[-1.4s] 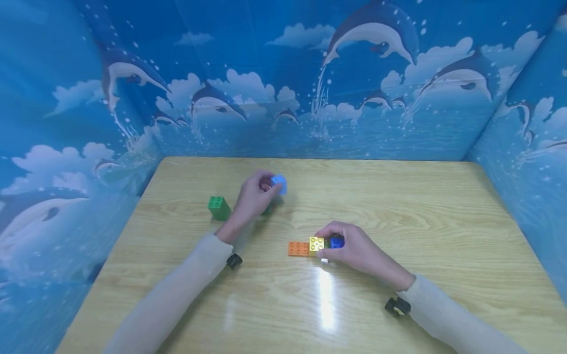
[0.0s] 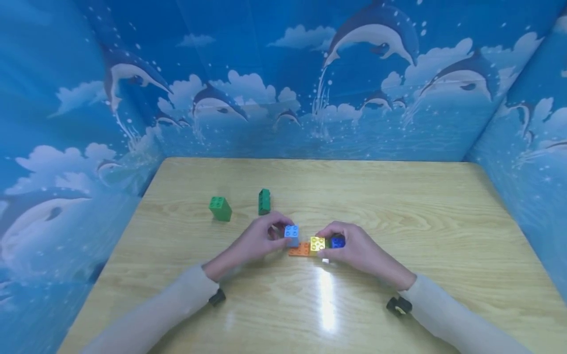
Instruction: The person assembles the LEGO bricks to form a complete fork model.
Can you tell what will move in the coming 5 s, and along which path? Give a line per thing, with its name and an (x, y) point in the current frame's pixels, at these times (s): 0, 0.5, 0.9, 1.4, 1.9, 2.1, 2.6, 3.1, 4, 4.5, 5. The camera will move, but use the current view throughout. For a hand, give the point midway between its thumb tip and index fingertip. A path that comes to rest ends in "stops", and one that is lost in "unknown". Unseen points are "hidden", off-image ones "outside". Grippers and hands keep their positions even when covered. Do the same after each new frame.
light blue square brick: (291, 235) (293, 242) stops
left hand: (293, 235) (294, 242) (294, 243) (295, 244) (299, 245) (299, 246) (298, 246) (286, 231) (265, 201) (263, 200) (268, 197)

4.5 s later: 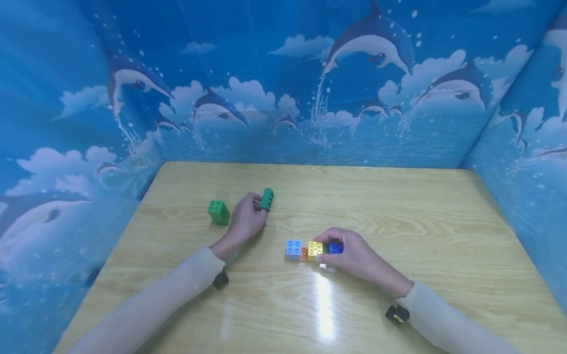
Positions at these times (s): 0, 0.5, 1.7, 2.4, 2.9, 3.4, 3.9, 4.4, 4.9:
dark green long brick: (267, 200) (268, 197) (279, 204) (296, 212) (306, 214) (312, 216) stops
left hand: (262, 204) (267, 201) (277, 201) (292, 210) (302, 212) (306, 215) (308, 216) (304, 215) (292, 221)

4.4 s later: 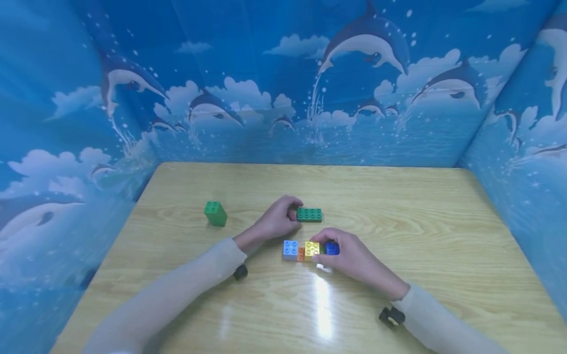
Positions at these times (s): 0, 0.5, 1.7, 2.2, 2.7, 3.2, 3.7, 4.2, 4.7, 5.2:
light blue square brick: (291, 250) (291, 250) (292, 238) (292, 222) (290, 209) stops
yellow and blue bricks on orange and lime plates: (312, 251) (312, 251) (313, 240) (312, 222) (309, 210) stops
left hand: (301, 216) (289, 221) (291, 242) (290, 226) (289, 212) (289, 208) (295, 207) (307, 205) stops
right hand: (311, 251) (318, 246) (336, 242) (333, 221) (331, 208) (330, 207) (325, 207) (310, 205) stops

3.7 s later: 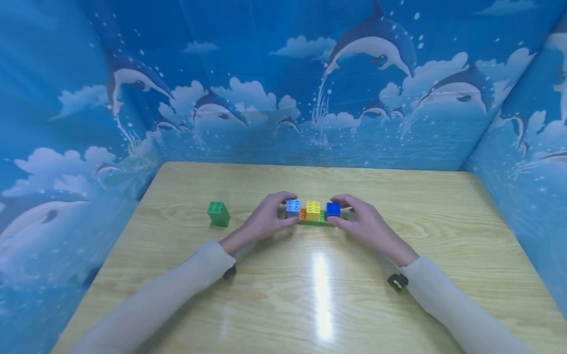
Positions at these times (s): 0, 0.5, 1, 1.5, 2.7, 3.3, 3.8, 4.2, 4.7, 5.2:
tall green brick column: (219, 213) (219, 213) (219, 213) (219, 213) (219, 213) (219, 213) (218, 214) (219, 214) (219, 214) (232, 218)
left hand: (298, 209) (311, 207) (311, 208) (310, 208) (247, 222) (212, 215) (214, 210) (218, 217) (220, 217) (233, 223)
right hand: (329, 209) (314, 207) stops

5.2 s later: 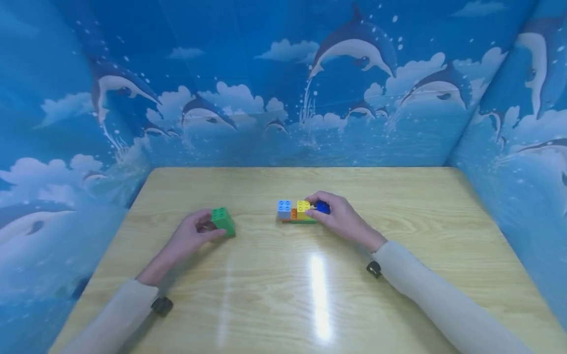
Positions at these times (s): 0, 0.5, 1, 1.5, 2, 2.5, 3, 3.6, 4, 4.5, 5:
tall green brick column: (223, 221) (248, 232) (278, 237) (299, 242) (304, 242) stops
left hand: (224, 226) (246, 236) (277, 242) (297, 245) (302, 245) (281, 238) (277, 213) (282, 213) (282, 208) (281, 207) (280, 216)
right hand: (305, 208) (304, 208) (304, 208) (304, 208) (304, 207) (312, 201) (324, 211) (324, 212) (326, 207) (327, 206) (331, 215)

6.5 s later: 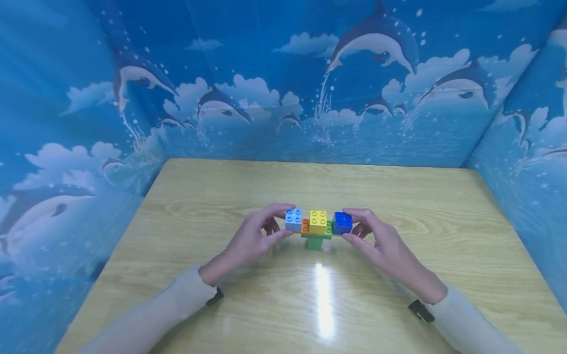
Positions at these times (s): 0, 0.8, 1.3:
tall green brick column: (315, 242) (313, 241) (319, 253)

